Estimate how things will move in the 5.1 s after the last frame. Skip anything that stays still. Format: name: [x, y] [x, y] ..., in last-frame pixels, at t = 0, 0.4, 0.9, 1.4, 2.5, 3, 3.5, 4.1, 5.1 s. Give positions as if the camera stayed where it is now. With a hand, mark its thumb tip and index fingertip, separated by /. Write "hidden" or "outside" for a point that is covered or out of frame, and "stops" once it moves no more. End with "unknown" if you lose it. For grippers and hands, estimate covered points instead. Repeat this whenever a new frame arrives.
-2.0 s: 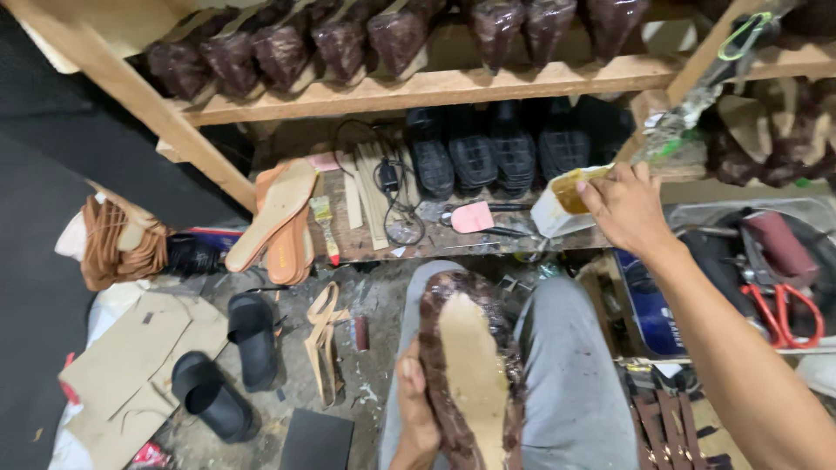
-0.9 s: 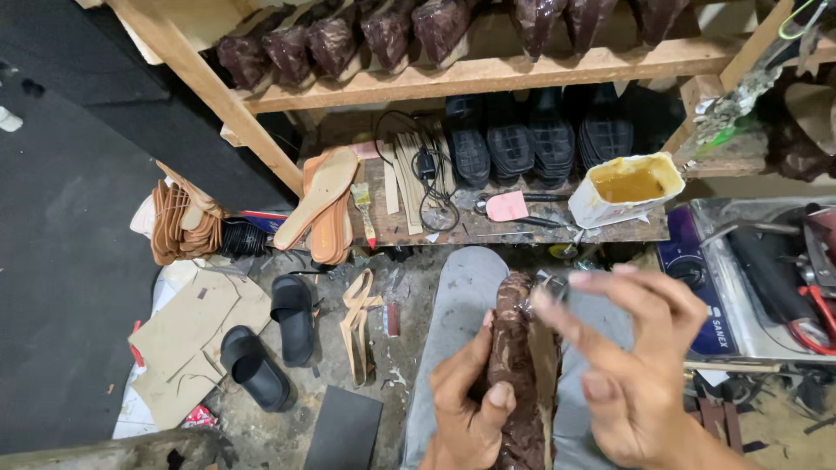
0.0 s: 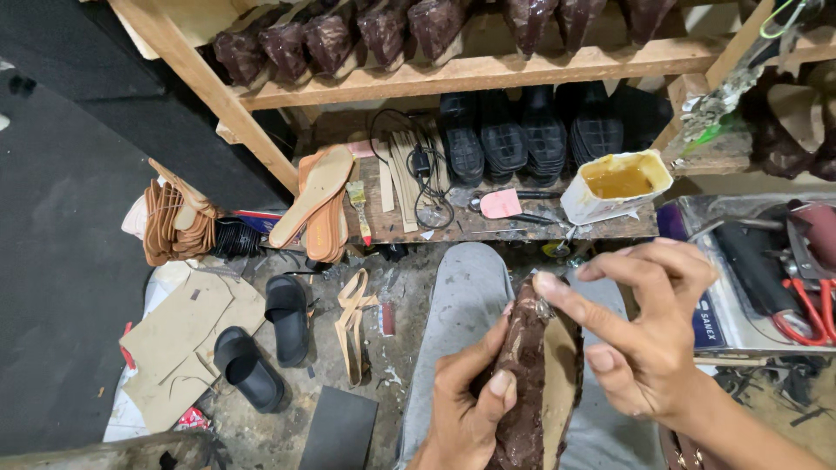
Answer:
brown lace shoe on a last: [538, 384] [534, 378] [532, 375] [532, 379] [530, 378] [532, 373] [527, 362] [516, 335] [509, 333]
left hand: [510, 374]/[511, 311] [501, 360]/[509, 308] [499, 351]/[510, 303] [502, 345]/[511, 298] [508, 356]/[510, 307] [510, 359]/[511, 307] [509, 349]/[507, 299] [488, 322]/[496, 285] [470, 323]/[473, 281]
right hand: [595, 350]/[555, 289] [581, 373]/[542, 320] [579, 370]/[537, 319] [585, 389]/[542, 343] [583, 363]/[547, 322] [595, 335]/[558, 294] [584, 314]/[552, 279] [560, 268]/[532, 245] [624, 202]/[600, 218]

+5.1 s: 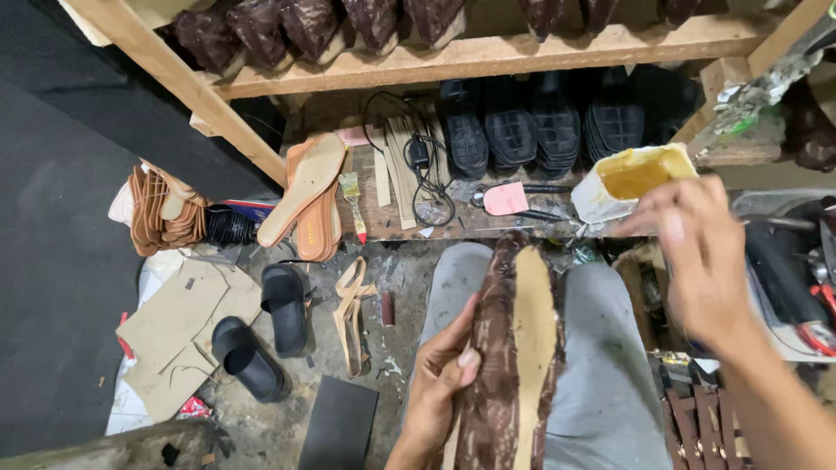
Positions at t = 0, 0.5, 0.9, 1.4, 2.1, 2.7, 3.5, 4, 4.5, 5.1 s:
brown lace shoe on a last: [515, 366] [538, 407] [545, 420] [543, 431] [544, 440] [495, 373] [532, 399] [541, 434] [544, 444] [548, 445]
left hand: [471, 357]/[475, 301] [496, 413]/[497, 333] [502, 426]/[503, 344] [495, 427]/[506, 351] [504, 458]/[510, 366] [431, 375]/[468, 348] [486, 410]/[498, 329] [492, 453]/[503, 351] [490, 462]/[507, 356] [488, 464]/[503, 348]
right hand: [653, 227]/[621, 237] [631, 428]/[566, 327] [636, 457]/[576, 354] outside/[573, 394] [644, 452]/[586, 387] [674, 181]/[652, 174] [636, 456]/[557, 335] outside/[569, 408] outside/[572, 434] outside

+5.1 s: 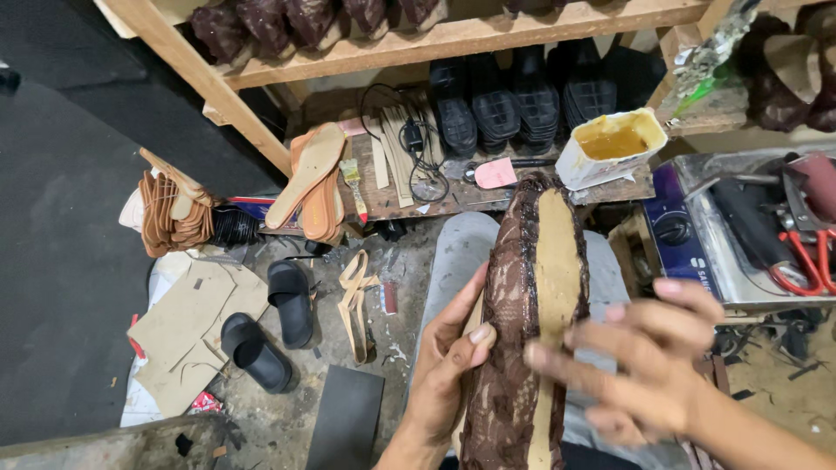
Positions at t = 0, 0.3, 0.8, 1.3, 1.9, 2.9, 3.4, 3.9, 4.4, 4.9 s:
brown lace shoe on a last: [529, 329] [523, 328] [511, 314] [499, 304] [518, 295] [521, 299] [520, 306] [529, 317] [544, 317] [499, 282]
left hand: [477, 334]/[490, 266] [477, 333]/[485, 264] [464, 318]/[475, 268] [452, 309]/[470, 270] [479, 304]/[478, 246] [478, 316]/[475, 250] [477, 326]/[474, 256] [478, 343]/[492, 269] [465, 333]/[513, 267] [499, 325]/[460, 270]
right hand: [595, 407]/[539, 346] [588, 413]/[541, 364] [577, 388]/[538, 351] [598, 144]/[613, 141] [617, 327]/[538, 285] [580, 389]/[536, 329] [574, 368]/[532, 330] [588, 353]/[546, 316] [618, 252]/[613, 187] [610, 150]/[599, 136]

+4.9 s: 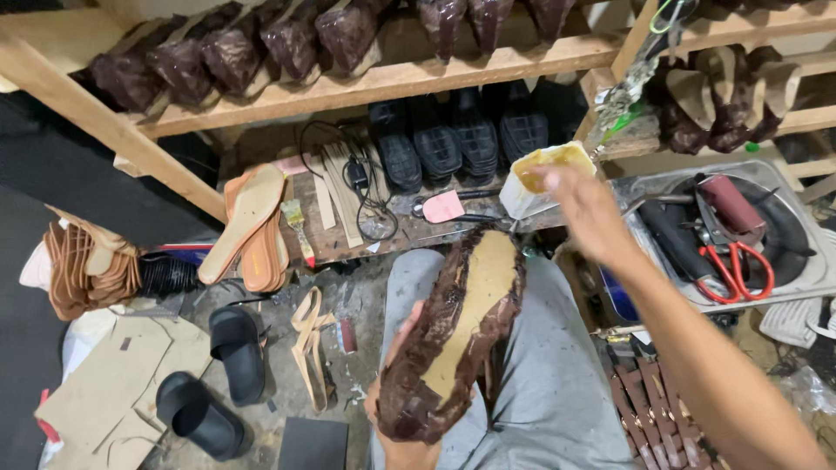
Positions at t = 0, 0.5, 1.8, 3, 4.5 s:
brown lace shoe on a last: [455, 334] [448, 319] [479, 354] [465, 346] [476, 347]
left hand: [459, 382]/[414, 325] [461, 366]/[420, 325] [484, 407]/[457, 371] [472, 402]/[437, 361] [489, 402]/[459, 362]
right hand: [548, 190]/[536, 175] [546, 175]/[559, 194] [570, 458]/[504, 387] [561, 381]/[519, 372] [574, 429]/[502, 366]

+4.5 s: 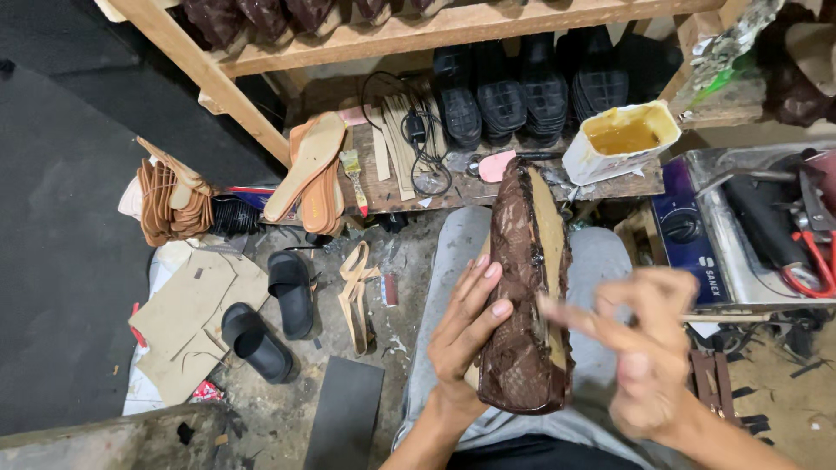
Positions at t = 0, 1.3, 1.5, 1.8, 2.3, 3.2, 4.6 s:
brown lace shoe on a last: [526, 290] [520, 301] [518, 305] [522, 306] [523, 307] [465, 274] [527, 319]
left hand: [533, 345]/[508, 302] [518, 344]/[503, 304] [519, 345]/[501, 301] [523, 345]/[505, 300] [524, 344]/[502, 293] [463, 313]/[435, 268] [519, 353]/[507, 295]
right hand: [625, 368]/[553, 308] [605, 394]/[540, 342] [604, 399]/[541, 347] [602, 400]/[541, 343] [590, 394]/[538, 340] [625, 147]/[629, 166] [610, 391]/[544, 330]

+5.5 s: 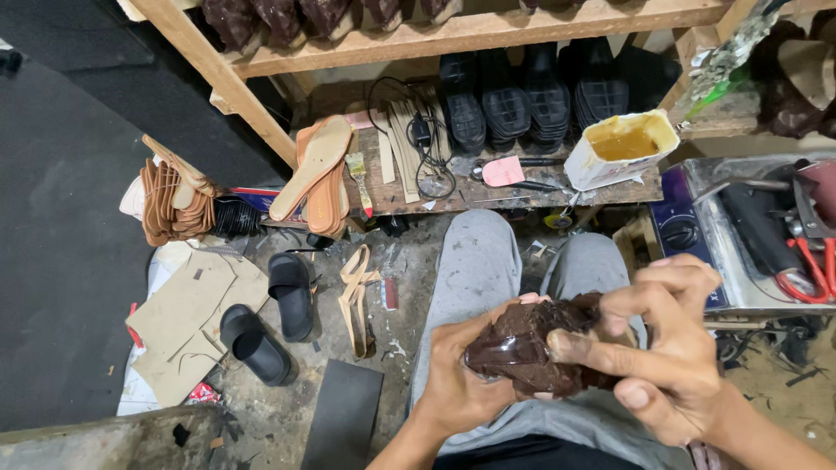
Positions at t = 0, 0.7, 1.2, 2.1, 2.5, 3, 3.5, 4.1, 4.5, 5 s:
brown lace shoe on a last: [542, 346] [553, 365] [558, 370] [530, 363] [528, 364] [506, 340] [485, 331] [520, 328] [516, 344] [518, 347]
left hand: [549, 383]/[531, 298] [557, 406]/[543, 318] [545, 398]/[533, 315] [488, 302]/[501, 265] [489, 308]/[502, 265] [449, 278]/[488, 261] [449, 281]/[473, 264] [487, 280]/[490, 237] [485, 294]/[493, 251] [486, 298]/[494, 255]
right hand: [619, 382]/[558, 328] [645, 390]/[565, 325] [609, 386]/[553, 324] [573, 334]/[540, 275] [581, 330]/[539, 283] [610, 245]/[574, 237] [611, 143]/[640, 144] [564, 308]/[541, 237] [577, 322]/[551, 253] [570, 345]/[543, 293]

